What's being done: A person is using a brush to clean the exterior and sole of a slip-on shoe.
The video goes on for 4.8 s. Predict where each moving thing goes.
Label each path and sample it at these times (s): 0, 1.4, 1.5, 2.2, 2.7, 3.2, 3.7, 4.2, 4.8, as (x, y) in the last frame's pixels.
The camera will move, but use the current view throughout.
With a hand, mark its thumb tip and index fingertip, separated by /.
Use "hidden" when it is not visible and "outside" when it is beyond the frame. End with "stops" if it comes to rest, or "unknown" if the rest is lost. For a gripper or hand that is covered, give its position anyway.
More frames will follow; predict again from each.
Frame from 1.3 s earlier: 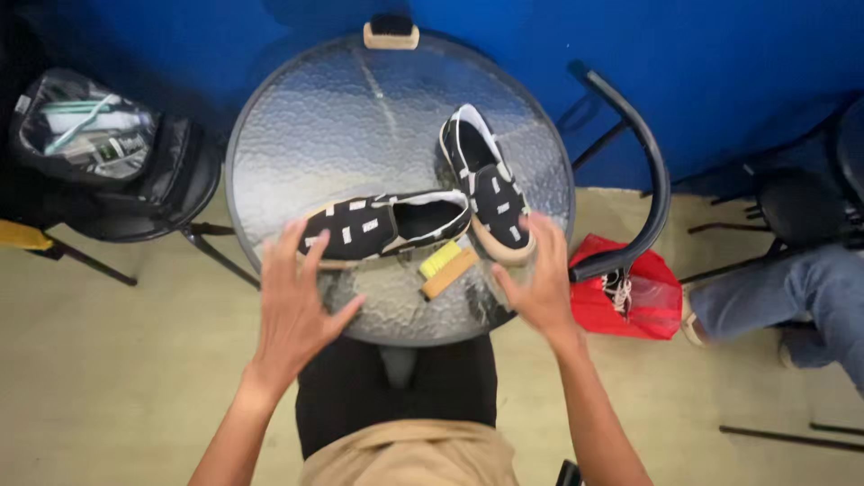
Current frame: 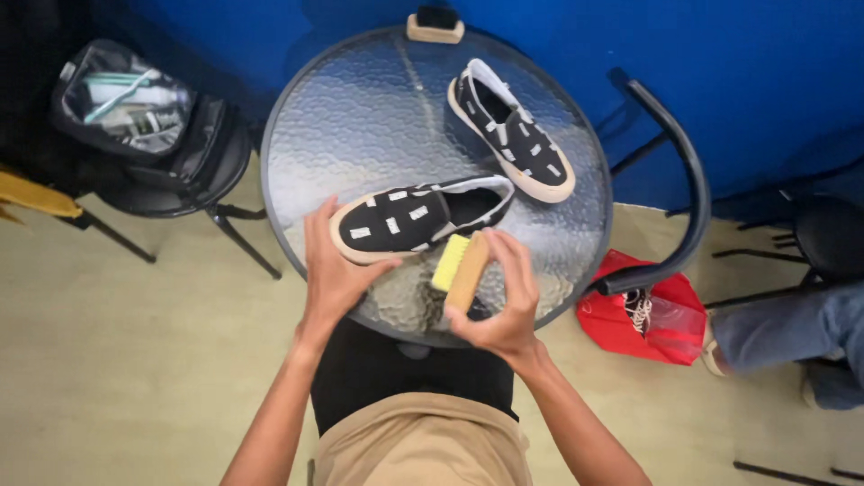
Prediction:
black patterned slip-on shoe: (419, 220) (445, 199) (399, 220) (383, 191) (419, 233) (410, 199) (414, 205) (420, 206) (410, 198)
wooden brush with yellow bristles: (460, 269) (356, 253) (380, 170) (431, 145) (398, 189) (446, 83) (421, 114) (446, 98) (466, 106)
left hand: (401, 268)/(334, 199) (372, 277)/(328, 211) (380, 267)/(324, 202) (318, 66)/(368, 75) (368, 78)/(395, 93) (379, 81)/(413, 93) (383, 87)/(417, 95) (390, 91)/(420, 95) (404, 92)/(405, 108)
right hand: (438, 306)/(484, 238) (368, 281)/(335, 201) (375, 219)/(368, 147) (471, 117)/(403, 99) (403, 206)/(389, 132) (410, 125)/(447, 73) (409, 135)/(444, 77) (421, 118)/(463, 73) (439, 160)/(452, 102)

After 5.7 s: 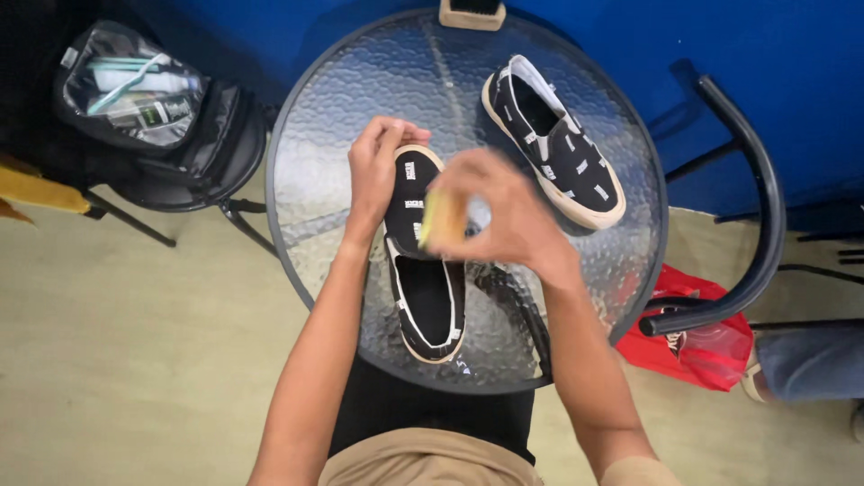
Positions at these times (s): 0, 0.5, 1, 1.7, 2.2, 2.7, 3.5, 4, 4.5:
black patterned slip-on shoe: (420, 254) (425, 249) (428, 248) (426, 247) (427, 245) (428, 245) (442, 247) (399, 238) (394, 247)
wooden brush with yellow bristles: (443, 220) (462, 199) (463, 218) (483, 232) (482, 224) (506, 298) (490, 233) (507, 158) (428, 236)
left hand: (399, 123)/(415, 130) (399, 119)/(418, 129) (406, 121)/(422, 132) (410, 122)/(423, 132) (416, 123)/(427, 130) (418, 122)/(428, 133) (441, 270)/(447, 170) (394, 204)/(392, 147) (395, 205)/(400, 160)
right hand: (436, 265)/(429, 199) (447, 229)/(456, 168) (449, 246)/(451, 190) (472, 259)/(469, 209) (473, 265)/(471, 205) (510, 322)/(475, 261) (487, 248)/(479, 194) (476, 188)/(506, 135) (407, 280)/(424, 224)

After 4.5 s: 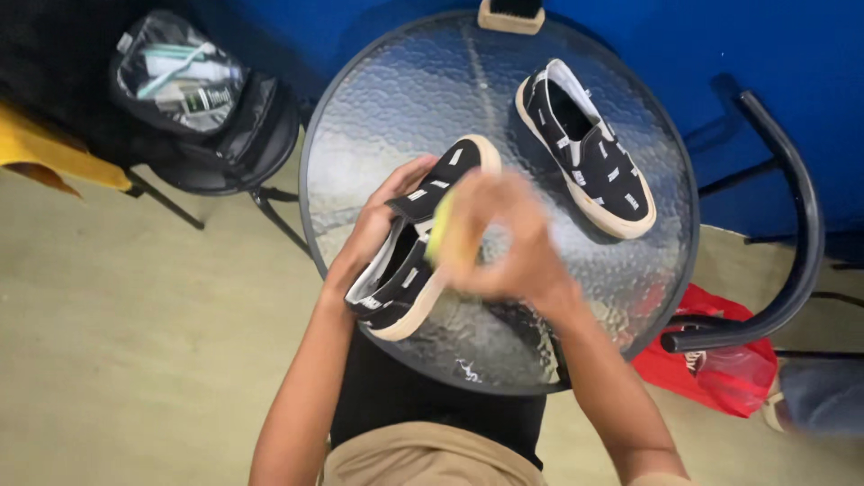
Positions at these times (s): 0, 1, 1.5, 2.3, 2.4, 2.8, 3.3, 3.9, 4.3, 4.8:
black patterned slip-on shoe: (416, 243) (432, 233) (439, 227) (463, 233) (462, 236) (467, 234) (465, 219) (470, 228) (417, 215) (429, 268)
wooden brush with yellow bristles: (454, 232) (471, 258) (374, 361) (504, 279) (512, 257) (512, 255) (508, 223) (474, 178) (519, 188) (478, 250)
left hand: (420, 201)/(427, 158) (428, 200)/(440, 162) (430, 205)/(443, 161) (447, 217)/(473, 175) (448, 218)/(473, 177) (461, 250)/(461, 193) (442, 222)/(445, 207) (420, 175)/(466, 168) (420, 142)/(428, 188) (461, 205)/(426, 260)
right hand: (431, 274)/(450, 220) (433, 282)/(479, 254) (354, 395)/(392, 338) (483, 318)/(516, 265) (493, 295)/(527, 242) (491, 279)/(519, 226) (486, 253)/(507, 201) (462, 198)/(474, 148) (493, 227)/(498, 170) (484, 283)/(477, 213)

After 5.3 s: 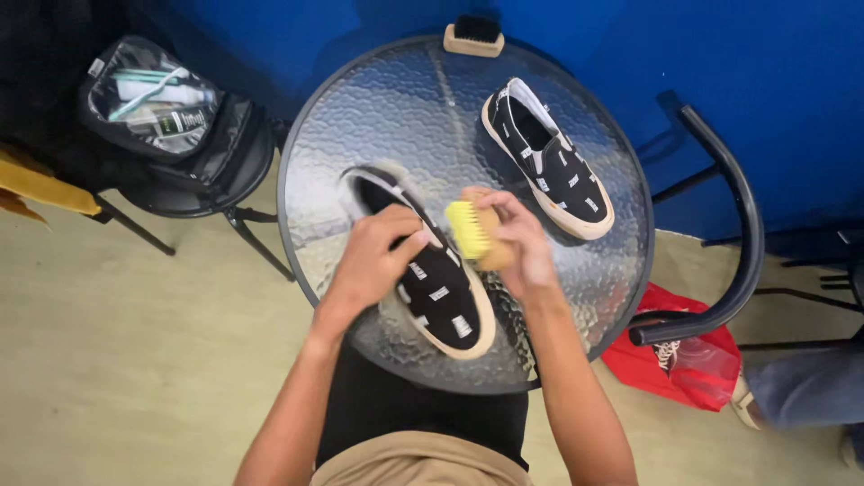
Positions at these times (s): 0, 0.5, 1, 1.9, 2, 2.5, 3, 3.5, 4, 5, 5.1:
black patterned slip-on shoe: (423, 270) (433, 275) (428, 286) (425, 203) (421, 210) (422, 220) (434, 205) (465, 35) (472, 145) (349, 151) (337, 171)
wooden brush with yellow bristles: (478, 232) (451, 324) (498, 220) (486, 134) (470, 162) (469, 181) (501, 114) (525, 91) (543, 57) (441, 187) (431, 209)
left hand: (427, 231)/(421, 248) (434, 242)/(446, 247) (433, 243)/(431, 261) (440, 151)/(446, 158) (442, 150)/(447, 159) (427, 157)/(427, 175) (447, 149)/(447, 165) (467, 36)/(472, 25) (483, 43)/(495, 70) (294, 165)/(319, 118) (295, 184)/(320, 137)
right hand: (488, 233)/(475, 204) (445, 385)/(429, 284) (472, 240)/(497, 176) (481, 171)/(472, 109) (480, 198)/(452, 137) (479, 205)/(455, 146) (476, 154)/(485, 107) (524, 136)/(525, 50) (503, 110)/(539, 34) (438, 260)/(421, 177) (430, 279)/(411, 189)

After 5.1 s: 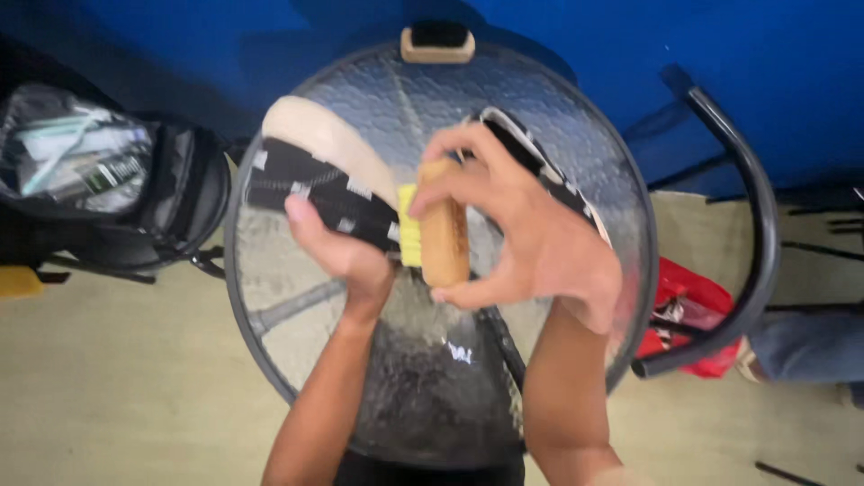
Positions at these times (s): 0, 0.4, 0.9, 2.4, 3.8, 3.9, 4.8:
black patterned slip-on shoe: (340, 182) (385, 276) (457, 274) (461, 280) (490, 273) (490, 273) (483, 272)
wooden brush with yellow bristles: (435, 224) (480, 287) (450, 339) (467, 330) (547, 275) (543, 270) (415, 312)
left hand: (299, 195)/(320, 145) (315, 292)/(347, 253) (381, 303)/(426, 311) (411, 310)/(435, 305) (428, 348)/(451, 346) (437, 350)/(430, 339) (422, 310)/(418, 266)
right hand: (435, 289)/(416, 207) (450, 311)/(482, 255) (427, 359)/(478, 313) (439, 340)/(487, 326) (509, 288)/(555, 265) (518, 274)/(563, 254) (400, 317)/(418, 266)

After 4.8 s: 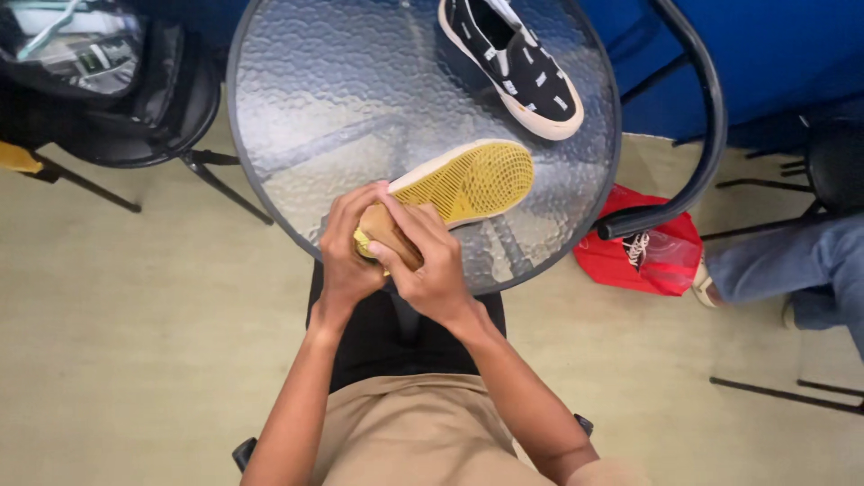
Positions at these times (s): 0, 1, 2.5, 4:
wooden brush with yellow bristles: (386, 238) (548, 139) (487, 167) (477, 203)
left hand: (396, 239)/(385, 192) (397, 239)/(383, 190) (403, 247)/(396, 206) (398, 248)/(386, 204)
right hand: (371, 244)/(384, 190) (518, 140)/(543, 118) (479, 150)/(513, 127) (459, 185)/(487, 167)

